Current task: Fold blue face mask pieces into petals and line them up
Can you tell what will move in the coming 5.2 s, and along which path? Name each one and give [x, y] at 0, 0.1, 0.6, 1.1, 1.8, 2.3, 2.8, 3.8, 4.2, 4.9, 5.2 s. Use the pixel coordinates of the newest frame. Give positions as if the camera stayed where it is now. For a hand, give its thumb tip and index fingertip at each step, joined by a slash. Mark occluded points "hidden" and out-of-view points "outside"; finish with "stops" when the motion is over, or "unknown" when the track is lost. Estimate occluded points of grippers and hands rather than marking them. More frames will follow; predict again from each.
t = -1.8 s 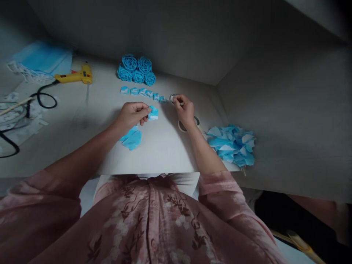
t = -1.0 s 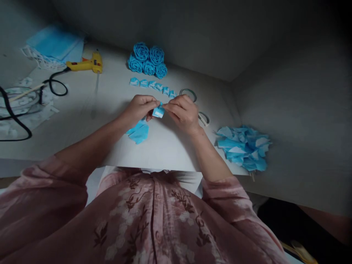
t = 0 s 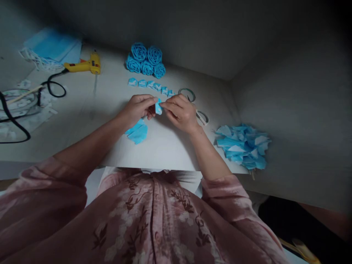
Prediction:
left hand: [164, 97]/[155, 108] [164, 97]/[155, 107] [163, 102]/[157, 106] [160, 107]/[156, 98] [159, 109]/[159, 92] [159, 106]/[159, 100] [160, 108]/[155, 109] [160, 105]/[156, 105] stops
right hand: [166, 108]/[158, 107] [165, 108]/[158, 106] [165, 107]/[157, 96] [164, 104]/[163, 87] [162, 103]/[159, 89] [162, 103]/[161, 86] [164, 102]/[160, 88] [158, 107]/[159, 86] [160, 104]/[161, 86] [159, 107]/[158, 88] [157, 107]/[157, 90]

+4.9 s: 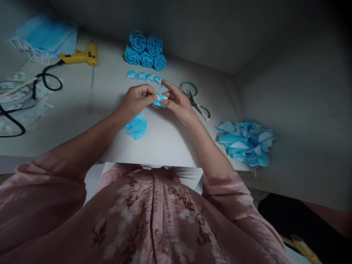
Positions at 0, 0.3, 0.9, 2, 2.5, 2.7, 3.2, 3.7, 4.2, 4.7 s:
small folded blue mask petal: [160, 100] [161, 101] [160, 100] [117, 75] [118, 73] stops
left hand: [157, 98]/[155, 98] [159, 97]/[157, 99] [157, 97]/[154, 98] [122, 68]/[126, 70] [114, 59]/[119, 54] [111, 64]/[115, 57] [125, 73]/[123, 74] [120, 78]/[123, 84] [122, 85]/[126, 87] [122, 83]/[125, 88]
right hand: [159, 101]/[158, 81] [157, 101]/[157, 83] [164, 97]/[161, 82] [160, 100]/[156, 97] [161, 101]/[155, 99] [161, 101]/[155, 99] [158, 100]/[154, 101] [159, 100]/[155, 103] [194, 104]/[197, 97] [191, 111]/[197, 102]

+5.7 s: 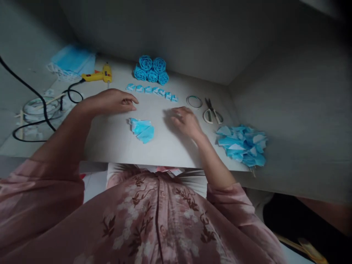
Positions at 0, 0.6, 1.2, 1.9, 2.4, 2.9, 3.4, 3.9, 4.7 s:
square blue and white mask piece: [142, 129] [156, 120] [160, 113] [165, 114] [165, 118] [166, 114] [166, 113] [168, 109] [168, 113]
small blue mask piece: hidden [166, 116] [174, 111] [176, 120] stops
left hand: [134, 110]/[137, 106] [152, 112]/[155, 110] [160, 107]/[154, 111] [165, 109]/[159, 113] [166, 112]/[161, 113] [163, 108]/[159, 111] [162, 101]/[164, 104] [163, 111]/[158, 113] [160, 103]/[158, 111]
right hand: [174, 118]/[172, 110] [158, 118]/[158, 118] [167, 112]/[168, 113] [171, 110]/[171, 97] [167, 113]/[168, 101] [171, 110]/[171, 95] [171, 113]/[170, 99] [177, 106]/[172, 98] [171, 113]/[169, 99]

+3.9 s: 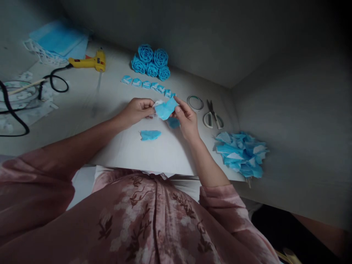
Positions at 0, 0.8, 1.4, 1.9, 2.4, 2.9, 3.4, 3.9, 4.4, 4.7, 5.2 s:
square blue and white mask piece: [166, 109] [165, 114] [161, 114] [166, 111] [165, 111] [166, 107] [161, 113] [160, 109] [162, 110] [162, 115] [166, 112]
left hand: [160, 111]/[154, 112] [157, 101]/[154, 109] [157, 100]/[153, 106] [162, 115]/[162, 110] [160, 110]/[154, 111] [156, 104]/[153, 103] [162, 112]/[154, 114] [158, 107]/[150, 112] [158, 106]/[150, 112] [161, 112]/[153, 115] [156, 105]/[154, 108]
right hand: [176, 107]/[171, 97] [168, 114]/[168, 98] [165, 117]/[165, 100] [167, 113]/[169, 97] [165, 113]/[169, 97] [168, 111]/[171, 94] [164, 114]/[166, 98] [162, 117]/[162, 102] [177, 107]/[163, 102] [167, 112]/[167, 115] [170, 109]/[173, 116]

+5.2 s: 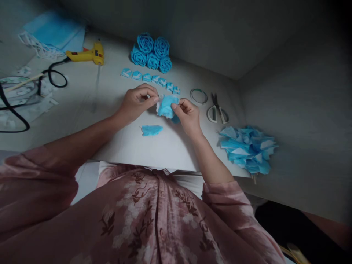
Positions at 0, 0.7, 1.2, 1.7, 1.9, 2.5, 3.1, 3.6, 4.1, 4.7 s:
left hand: [157, 99]/[155, 102] [160, 106]/[153, 104] [162, 102]/[158, 91] [161, 111]/[163, 89] [159, 105]/[163, 90] [160, 105]/[153, 110] [160, 94]/[154, 106] [158, 108]/[159, 95] [160, 109]/[162, 91] [158, 108]/[163, 94]
right hand: [171, 102]/[175, 110] [168, 105]/[171, 111] [169, 104]/[172, 111] [170, 104]/[174, 111] [171, 103]/[175, 110] [172, 103]/[168, 107] [168, 108]/[166, 106] [170, 105]/[165, 103] [170, 105]/[168, 95] [164, 113]/[167, 106]

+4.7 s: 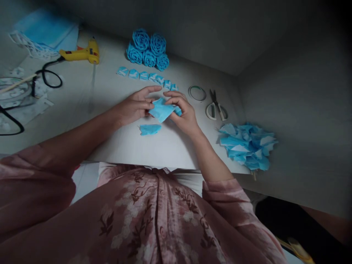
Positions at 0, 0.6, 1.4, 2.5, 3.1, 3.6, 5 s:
square blue and white mask piece: [162, 109] [163, 108] [160, 98] [153, 99] [156, 101] [159, 104] [167, 97]
left hand: [155, 107]/[161, 92] [162, 107]/[159, 110] [158, 98]/[155, 102] [158, 99]/[156, 100] [159, 107]/[155, 106] [159, 98]/[159, 98] [159, 95]/[160, 93]
right hand: [162, 111]/[165, 104] [163, 108]/[164, 100] [165, 107]/[166, 89] [164, 110]/[159, 100] [162, 108]/[163, 108] [165, 106]/[166, 93] [165, 106]/[167, 86]

